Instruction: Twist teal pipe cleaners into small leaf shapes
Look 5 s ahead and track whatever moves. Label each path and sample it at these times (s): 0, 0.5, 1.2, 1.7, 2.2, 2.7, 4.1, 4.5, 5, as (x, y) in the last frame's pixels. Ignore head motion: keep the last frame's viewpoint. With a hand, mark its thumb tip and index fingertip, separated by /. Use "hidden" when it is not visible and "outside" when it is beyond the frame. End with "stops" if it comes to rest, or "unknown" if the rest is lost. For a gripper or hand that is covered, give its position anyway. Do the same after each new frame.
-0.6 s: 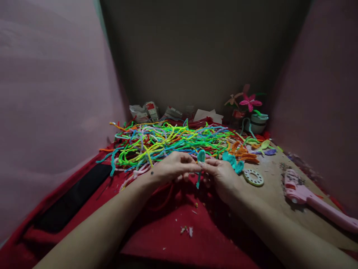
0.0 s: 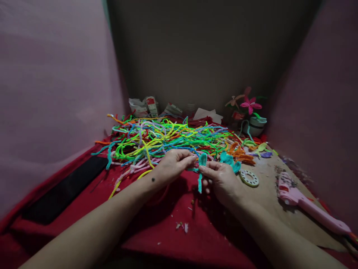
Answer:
teal pipe cleaner leaf: (202, 162) (204, 163) (204, 170) (205, 173) (206, 170) (214, 169) (214, 173) (211, 163) (204, 168)
red and yellow scissors: (157, 191) (157, 191) (157, 191) (157, 191) (157, 188) (158, 205) (173, 211) (155, 186) (147, 188)
left hand: (197, 159)/(194, 168) (200, 169)/(198, 172) (193, 169)/(195, 176) (170, 161)/(168, 165) (147, 192)/(150, 191) (156, 211)/(153, 215) (170, 216)/(165, 222) (151, 186)/(146, 189) (195, 162)/(190, 176)
right hand: (199, 166)/(203, 175) (200, 165)/(203, 173) (205, 173)/(201, 174) (206, 176)/(202, 181) (204, 175)/(203, 182) (211, 177)/(209, 179) (213, 182)/(209, 183) (207, 168)/(209, 168) (199, 172)/(202, 176)

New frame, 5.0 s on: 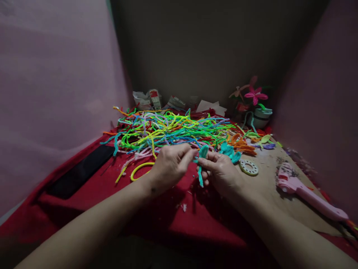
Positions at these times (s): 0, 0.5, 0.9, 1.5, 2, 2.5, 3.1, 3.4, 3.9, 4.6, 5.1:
teal pipe cleaner leaf: (202, 155) (213, 149) (214, 146) (206, 150) (202, 157) (199, 155) (211, 150) (211, 152) (212, 153) (210, 154) (214, 149)
left hand: (193, 149)/(188, 161) (209, 170)/(202, 178) (210, 154)/(207, 156) (206, 150)/(206, 150) (205, 161)/(206, 160) (203, 157)/(200, 161) (206, 160)/(203, 158) (208, 158)/(204, 154) (201, 156)/(204, 158) (200, 158)/(198, 162) (192, 144)/(193, 138)
right hand: (197, 158)/(200, 162) (206, 152)/(212, 158) (208, 149)/(210, 154) (201, 157)/(205, 165) (199, 171)/(200, 176) (193, 165)/(203, 174) (204, 153)/(207, 157) (203, 158)/(206, 164) (204, 156)/(208, 160) (206, 157)/(205, 163) (208, 153)/(218, 161)

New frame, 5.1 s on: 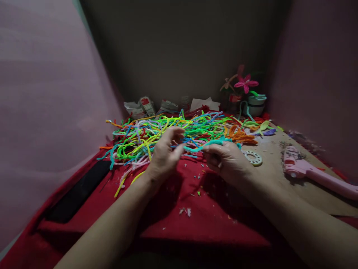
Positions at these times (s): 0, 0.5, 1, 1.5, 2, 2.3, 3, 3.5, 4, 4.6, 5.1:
teal pipe cleaner leaf: (209, 144) (205, 152) (212, 148) (212, 149) (210, 144) (195, 133) hidden hidden hidden hidden hidden
left hand: (186, 144)/(186, 137) (196, 161)/(199, 174) (193, 161)/(194, 165) (193, 164)/(194, 168) (199, 159)/(200, 164) (196, 145)/(191, 149) (201, 133)/(197, 141) (157, 134)/(159, 130) (165, 148)/(168, 150) (166, 123)/(170, 120) (168, 131)/(168, 130)
right hand: (204, 150)/(216, 157) (199, 158)/(200, 161) (202, 155)/(213, 161) (202, 152)/(210, 159) (204, 142)/(207, 154) (203, 157)/(204, 168) (186, 186)/(196, 195) (185, 183)/(195, 198) (183, 182)/(194, 197) (185, 181)/(197, 195) (185, 183)/(196, 195)

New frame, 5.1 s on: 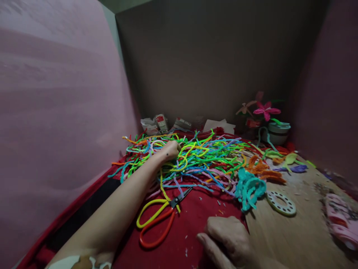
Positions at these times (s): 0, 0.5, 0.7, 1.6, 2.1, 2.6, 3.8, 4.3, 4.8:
left hand: (180, 152)/(180, 150) (172, 140)/(175, 140) (165, 129)/(166, 129) (154, 124)/(153, 124) (185, 165)/(187, 168) (186, 173)/(188, 176) (210, 200)/(216, 191) (204, 195)/(207, 194) (208, 199)/(209, 196)
right hand: (203, 234)/(217, 253) (205, 234)/(217, 256) (204, 232)/(214, 254) (204, 233)/(215, 256) (208, 218)/(225, 242) (205, 230)/(218, 255) (213, 204)/(208, 203) (277, 192)/(279, 202) (269, 188)/(274, 199)

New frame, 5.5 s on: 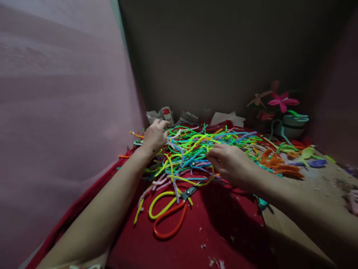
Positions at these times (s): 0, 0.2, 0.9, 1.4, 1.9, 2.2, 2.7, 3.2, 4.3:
left hand: (169, 130)/(170, 125) (181, 141)/(183, 141) (175, 138)/(172, 145) (175, 131)/(178, 131) (194, 156)/(197, 152) (184, 149)/(186, 151) (183, 140)/(183, 136) (182, 154)/(182, 157) (182, 146)/(181, 148)
right hand: (210, 156)/(208, 163) (198, 144)/(191, 138) (205, 169)/(196, 157) (206, 174)/(196, 161) (205, 174)/(195, 161) (201, 175)/(195, 165) (202, 173)/(193, 159) (202, 176)/(195, 169) (198, 183)/(192, 174)

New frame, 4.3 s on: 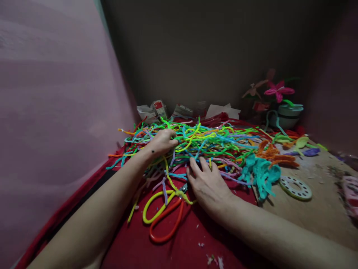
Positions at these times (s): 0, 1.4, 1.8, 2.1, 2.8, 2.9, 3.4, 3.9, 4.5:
long teal pipe cleaner: hidden hidden hidden hidden hidden (180, 136) (153, 91) (180, 110) (221, 108)
left hand: (176, 141)/(175, 144) (181, 151)/(183, 152) (178, 140)/(182, 135) (171, 132)/(176, 132) (168, 138)/(171, 138) (170, 130)/(171, 131) (149, 108)/(148, 112) (182, 121)/(180, 126) (184, 138)/(183, 143)
right hand: (193, 179)/(187, 170) (197, 176)/(192, 172) (197, 175)/(192, 174) (195, 177)/(192, 177) (195, 171)/(188, 169) (191, 162)/(184, 157) (182, 152)/(179, 149) (181, 121)/(175, 116) (212, 112)/(209, 118)

